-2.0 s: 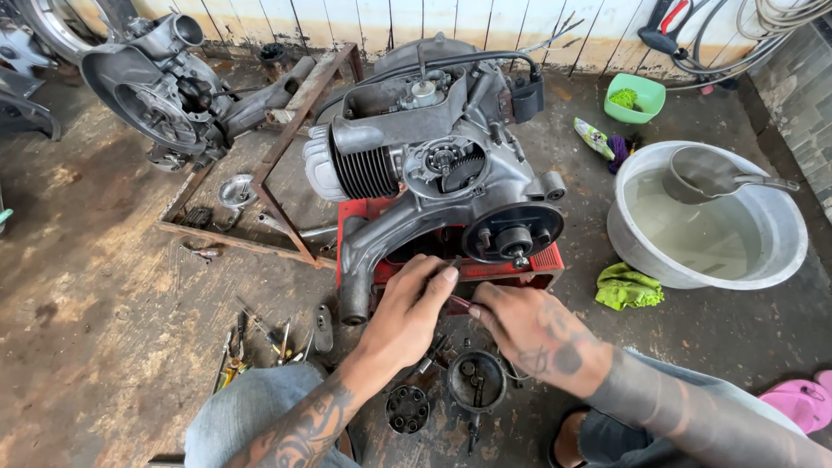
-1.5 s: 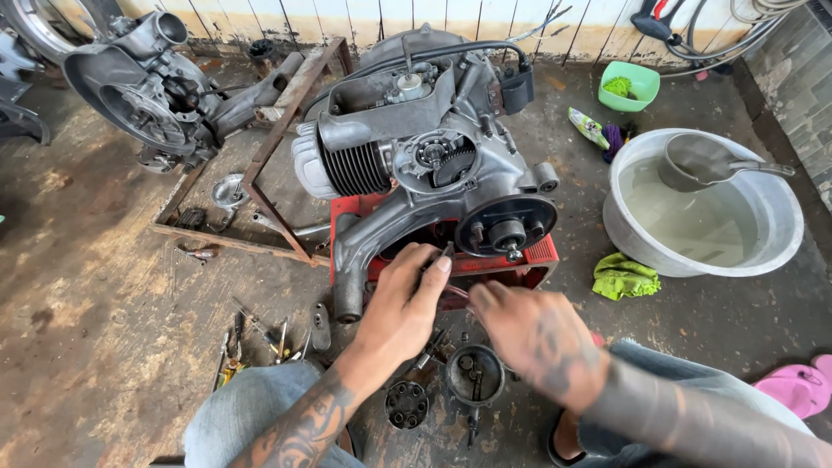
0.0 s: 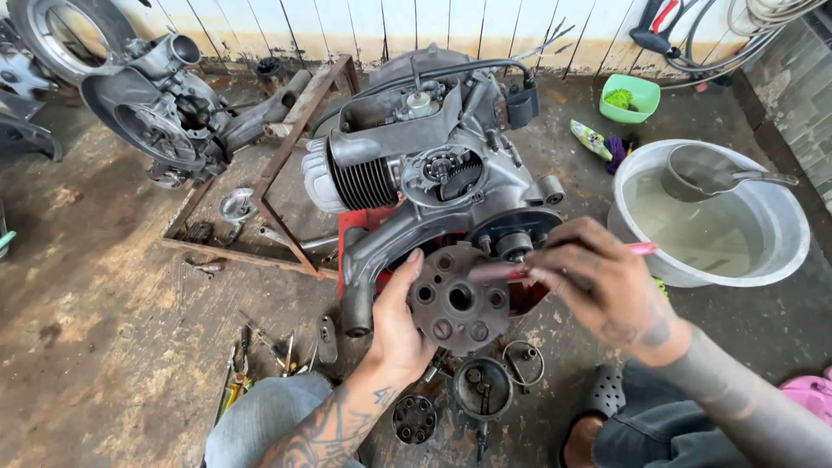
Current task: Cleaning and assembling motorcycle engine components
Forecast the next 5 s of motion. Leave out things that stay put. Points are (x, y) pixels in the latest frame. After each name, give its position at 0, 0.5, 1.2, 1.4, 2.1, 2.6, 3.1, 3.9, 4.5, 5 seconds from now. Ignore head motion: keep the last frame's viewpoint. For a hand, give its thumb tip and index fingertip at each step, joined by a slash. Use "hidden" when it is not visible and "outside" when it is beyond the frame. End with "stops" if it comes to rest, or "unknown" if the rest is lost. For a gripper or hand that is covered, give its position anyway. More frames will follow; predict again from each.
round metal clutch plate with holes: (459, 299) (453, 295) (444, 295) (440, 292) (433, 292) (436, 292) (458, 318) (456, 314) (472, 331) (476, 332)
pink-handled metal file: (536, 266) (510, 329) (533, 308) (542, 291) (545, 277) (548, 281) (558, 256) (580, 240) (526, 293) (516, 303)
left hand: (411, 258)/(453, 252) (401, 251)/(455, 250) (386, 257)/(437, 251) (384, 253)/(429, 241) (375, 254)/(412, 241) (382, 256)/(410, 237) (414, 266)/(474, 269) (413, 258)/(463, 267) (435, 273)/(489, 281) (435, 274)/(491, 281)
right hand: (535, 284)/(529, 274) (515, 327)/(509, 312) (530, 312)/(521, 302) (541, 296)/(539, 287) (537, 287)/(534, 280) (540, 296)/(532, 285) (545, 283)/(541, 276) (581, 252)/(579, 241) (523, 304)/(516, 295) (516, 307)/(513, 302)

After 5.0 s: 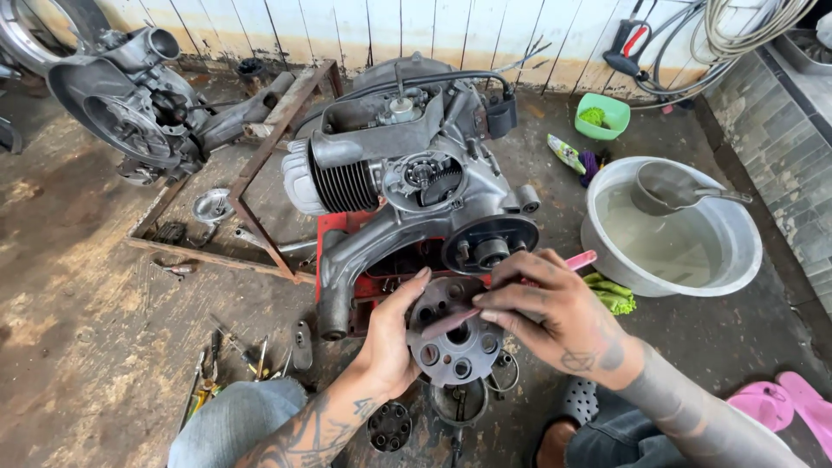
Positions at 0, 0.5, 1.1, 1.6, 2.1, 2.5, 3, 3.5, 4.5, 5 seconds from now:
round metal clutch plate with holes: (456, 330) (455, 331) (460, 333) (465, 337) (460, 333) (462, 342) (464, 342) (449, 317) (452, 311) (432, 296)
pink-handled metal file: (494, 302) (503, 284) (488, 294) (503, 279) (510, 268) (483, 313) (479, 319) (491, 307) (495, 315) (498, 316)
left hand: (417, 274)/(471, 281) (423, 275)/(476, 281) (422, 279)/(474, 289) (429, 283)/(478, 281) (419, 281)/(457, 290) (431, 287)/(467, 303) (433, 283)/(468, 301) (407, 267)/(454, 278) (415, 267)/(464, 272) (376, 263)/(419, 253)
right hand: (494, 306)/(492, 301) (494, 301)/(488, 290) (486, 300)/(483, 294) (495, 296)/(488, 284) (499, 287)/(492, 279) (481, 320)/(474, 313) (480, 322)/(472, 313) (486, 319)/(477, 308) (491, 326)/(484, 318) (498, 322)/(494, 313)

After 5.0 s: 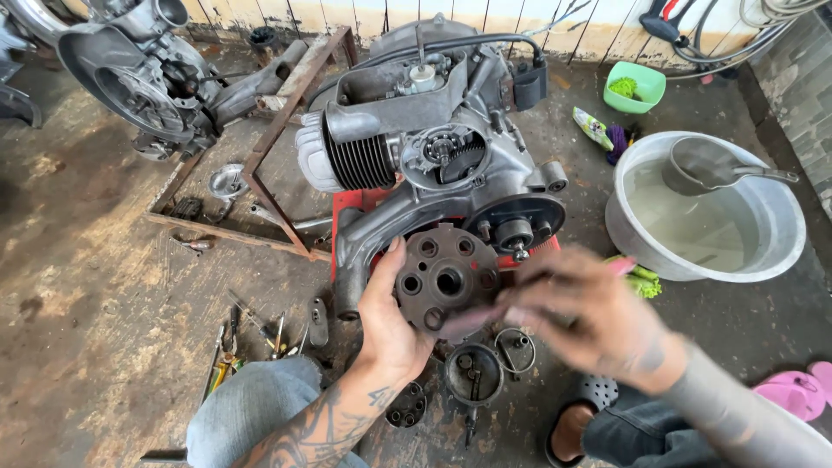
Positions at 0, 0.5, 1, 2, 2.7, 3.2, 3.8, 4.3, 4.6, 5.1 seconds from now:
round metal clutch plate with holes: (449, 282) (433, 270) (436, 273) (445, 288) (442, 287) (461, 301) (457, 304) (468, 312) (466, 316) (473, 320)
pink-handled metal file: (520, 306) (539, 286) (541, 284) (557, 269) (543, 280) (563, 251) (558, 264) (560, 256) (557, 257) (545, 270)
left hand: (390, 246)/(436, 236) (372, 243)/(402, 219) (381, 240)/(413, 221) (393, 246)/(434, 236) (396, 241)/(442, 239) (418, 250)/(469, 257) (416, 249)/(462, 257) (424, 252)/(471, 268) (423, 257)/(472, 269) (429, 260)/(488, 267)
right hand: (519, 311)/(515, 302) (533, 298)/(528, 289) (535, 300)/(527, 290) (545, 298)/(534, 287) (538, 291)/(531, 282) (545, 277)/(537, 267) (551, 276)/(545, 267) (544, 274)/(538, 264) (543, 275)/(536, 265) (527, 296)/(520, 286)

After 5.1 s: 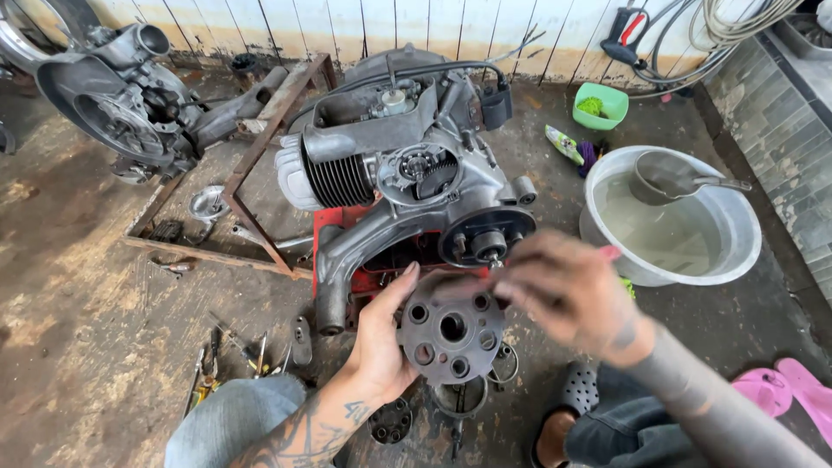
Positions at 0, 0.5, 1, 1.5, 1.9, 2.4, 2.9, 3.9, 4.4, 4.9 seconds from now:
round metal clutch plate with holes: (451, 326) (453, 334) (453, 328) (455, 330) (443, 314) (424, 293) (432, 304) (405, 285) (411, 292) (423, 300)
pink-handled metal file: (515, 276) (491, 293) (480, 323) (486, 308) (490, 302) (486, 299) (495, 303) (487, 312) (493, 307) (525, 264)
left hand: (407, 271)/(464, 276) (418, 280)/(471, 279) (417, 279)/(463, 277) (414, 278)/(463, 280) (403, 270)/(451, 272) (382, 244)/(418, 255) (390, 247)/(421, 262) (347, 257)/(386, 247) (355, 260)/(398, 252) (370, 260)/(416, 260)
right hand: (498, 300)/(493, 292) (484, 306)/(476, 293) (483, 325)/(475, 316) (483, 312)/(478, 302) (481, 316)/(469, 305) (476, 316)/(465, 316) (482, 318)/(475, 321) (488, 314)/(480, 305) (491, 308)/(486, 300) (511, 285)/(509, 278)

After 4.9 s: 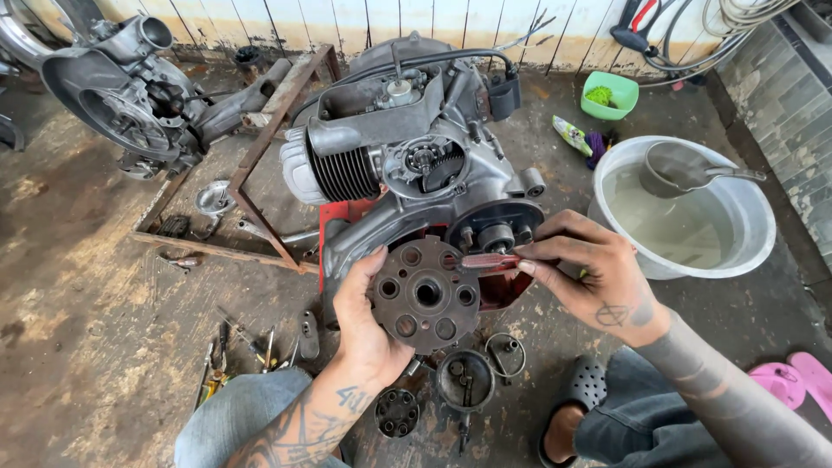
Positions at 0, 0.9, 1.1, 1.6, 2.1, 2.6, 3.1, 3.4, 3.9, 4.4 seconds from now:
round metal clutch plate with holes: (426, 294) (443, 305) (442, 307) (454, 316) (462, 324) (468, 334) (471, 340) stops
pink-handled metal file: (530, 259) (538, 254) (514, 297) (525, 282) (544, 247) (519, 270) (508, 283) (520, 269) (521, 269) (531, 261)
left hand: (373, 253)/(419, 253) (399, 256)/(448, 263) (400, 259)/(443, 267) (413, 262)/(458, 272) (427, 265)/(484, 270) (433, 277)/(478, 281) (439, 281)/(483, 287) (439, 280)/(481, 290) (444, 282)/(487, 290) (444, 279)/(482, 297)
right hand: (516, 280)/(514, 272) (525, 275)/(516, 264) (512, 305)/(503, 294) (524, 289)/(509, 279) (532, 270)/(519, 262) (514, 288)/(501, 277) (508, 292)/(495, 280) (514, 289)/(502, 279) (516, 290)/(501, 278) (525, 281)/(512, 271)

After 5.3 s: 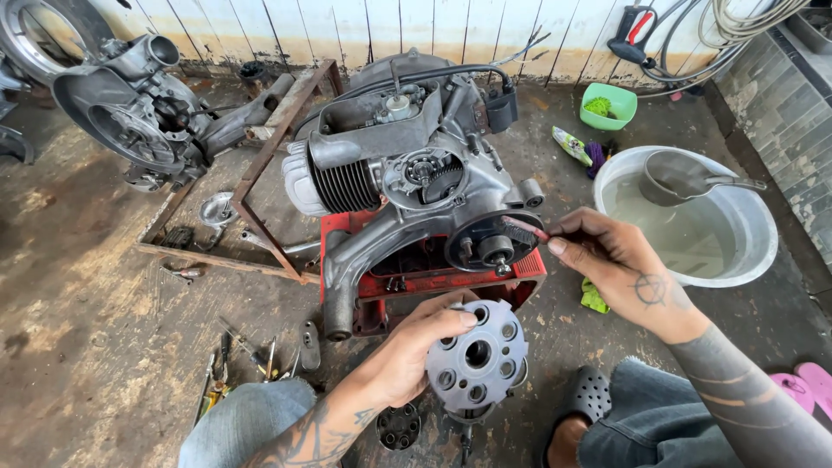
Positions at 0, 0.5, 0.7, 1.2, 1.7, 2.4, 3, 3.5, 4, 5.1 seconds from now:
round metal clutch plate with holes: (477, 354) (462, 326) (464, 333) (465, 330) (438, 302) (421, 289) (431, 305) (443, 313) (457, 326) (431, 296)
pink-handled metal file: (551, 239) (511, 280) (514, 271) (497, 293) (505, 294) (511, 301) (514, 301) (539, 257) (513, 283) (513, 298)
left hand: (463, 318)/(484, 312) (416, 276)/(463, 279) (429, 282)/(484, 284) (432, 284)/(470, 287) (396, 264)/(439, 263) (371, 259)/(402, 249) (390, 249)/(421, 261) (401, 266)/(445, 271) (414, 271)/(465, 280) (375, 263)/(416, 253)
right hand: (556, 248)/(548, 245) (513, 299)/(504, 278) (506, 296)/(502, 289) (491, 318)/(486, 310) (497, 316)/(491, 312) (512, 306)/(510, 300) (517, 305)/(513, 302) (525, 279)/(520, 268) (505, 302)/(500, 293) (507, 318)/(501, 310)

